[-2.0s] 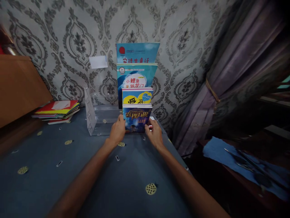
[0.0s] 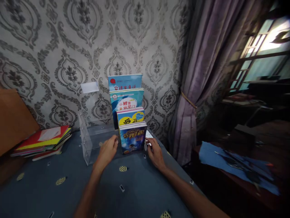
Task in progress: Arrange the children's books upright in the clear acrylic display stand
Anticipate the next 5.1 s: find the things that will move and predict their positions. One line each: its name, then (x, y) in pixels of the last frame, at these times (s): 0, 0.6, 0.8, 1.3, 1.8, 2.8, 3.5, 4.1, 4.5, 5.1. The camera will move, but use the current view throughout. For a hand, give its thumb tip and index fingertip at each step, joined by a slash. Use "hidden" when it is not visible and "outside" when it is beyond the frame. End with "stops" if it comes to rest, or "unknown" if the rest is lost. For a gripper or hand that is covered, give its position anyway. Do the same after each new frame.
red children's picture puzzle book: (46, 136) (46, 136) (46, 136) (46, 136) (46, 136) (46, 136) (46, 136) (48, 133) (44, 138) (36, 147)
left hand: (116, 141)/(119, 139) (98, 171)/(100, 166) (96, 176)/(99, 174) (98, 177)/(102, 175) (100, 178)/(103, 174) (84, 171)/(87, 170) (55, 139)/(56, 135) (61, 137)/(63, 136) unknown
right hand: (149, 145)/(144, 138) (149, 146)/(143, 139) (150, 147)/(143, 140) (149, 147)/(143, 140) (148, 147)/(144, 142) (133, 165)/(133, 170) (132, 164)/(133, 170) stops

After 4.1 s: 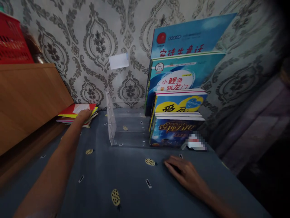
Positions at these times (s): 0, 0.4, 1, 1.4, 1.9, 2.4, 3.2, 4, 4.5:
red children's picture puzzle book: (79, 109) (75, 113) (69, 120) (68, 131) (72, 151) (76, 149) (83, 162) (120, 184) (150, 194)
right hand: (165, 162)/(165, 169) (165, 162)/(164, 168) (163, 163)/(164, 168) (163, 165)/(162, 169) (164, 164)/(163, 168) (164, 164)/(163, 169) (163, 163)/(162, 167) (161, 167)/(160, 169) (159, 172)/(154, 169)

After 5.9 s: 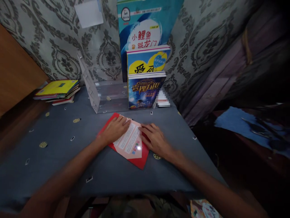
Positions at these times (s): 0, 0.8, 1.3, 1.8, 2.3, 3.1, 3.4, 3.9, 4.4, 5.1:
red children's picture puzzle book: (127, 139) (129, 139) (131, 137) (135, 134) (137, 134) (137, 134) (136, 132) (135, 133) stops
left hand: (127, 126)/(130, 122) (144, 122)/(145, 122) (122, 129)/(124, 124) (127, 127)/(128, 122) (121, 121)/(123, 117) (120, 121)/(123, 116) (120, 119)/(124, 114) (121, 119)/(124, 114) (131, 118)/(136, 114) (145, 116)/(147, 114)
right hand: (141, 135)/(137, 130) (145, 165)/(138, 154) (147, 159)/(143, 150) (151, 153)/(148, 145) (124, 129)/(120, 120) (138, 121)/(136, 113) (138, 119)/(137, 112) (146, 114)/(142, 112) (148, 113)/(142, 110) (151, 111)/(144, 104)

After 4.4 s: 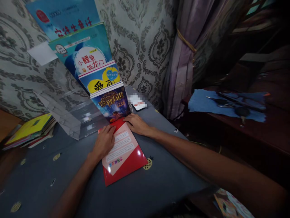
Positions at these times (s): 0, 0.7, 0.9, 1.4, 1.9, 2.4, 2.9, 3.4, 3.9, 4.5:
left hand: (112, 133)/(117, 127) (124, 126)/(127, 123) (125, 127)/(128, 125) (130, 140)/(133, 134) (139, 162)/(143, 156) (132, 160)/(138, 156) (100, 133)/(102, 133) stops
right hand: (127, 122)/(122, 121) (129, 119)/(121, 114) (128, 120)/(120, 117) (129, 120)/(121, 120) (129, 120)/(121, 120) (128, 122)/(121, 121) (121, 129)/(118, 128) (105, 152)/(99, 150) (109, 169)/(102, 168) (108, 184)/(101, 182)

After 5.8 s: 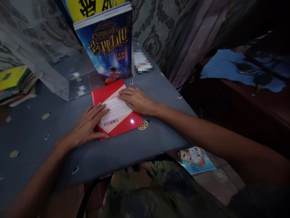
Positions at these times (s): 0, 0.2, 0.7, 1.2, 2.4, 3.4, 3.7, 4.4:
red children's picture puzzle book: (116, 108) (116, 108) (116, 106) (117, 106) (117, 111) (116, 111) (118, 119) (125, 152)
left hand: (109, 136)/(110, 109) (115, 135)/(114, 106) (132, 130)/(129, 107) (146, 124)/(140, 106) (131, 92)/(127, 84) (106, 111)/(109, 101) (105, 120)/(109, 109) (111, 151)/(116, 135)
right hand: (123, 101)/(116, 99) (123, 100)/(117, 100) (127, 92)/(116, 84) (125, 86)/(119, 80) (132, 77)/(128, 76) (125, 96)/(119, 94) (126, 108)/(121, 107) (155, 169)/(132, 145)

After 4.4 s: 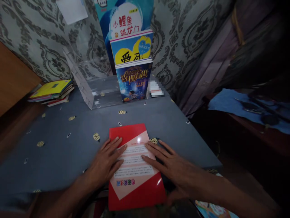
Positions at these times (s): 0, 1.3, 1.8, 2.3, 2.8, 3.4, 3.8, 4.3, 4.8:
red children's picture puzzle book: (133, 162) (123, 108) (126, 118) (132, 124) (131, 124) (131, 125) stops
left hand: (120, 158)/(127, 145) (98, 109)/(106, 108) (106, 107)/(108, 111) (116, 117)/(113, 111) (114, 114)/(115, 109) stops
right hand: (160, 190)/(141, 156) (142, 105)/(144, 114) (138, 104)/(143, 114) (138, 112)/(144, 118) (138, 113)/(143, 117) (135, 114)/(136, 115) (114, 123)/(111, 112) (125, 114)/(122, 108) (140, 104)/(134, 102)

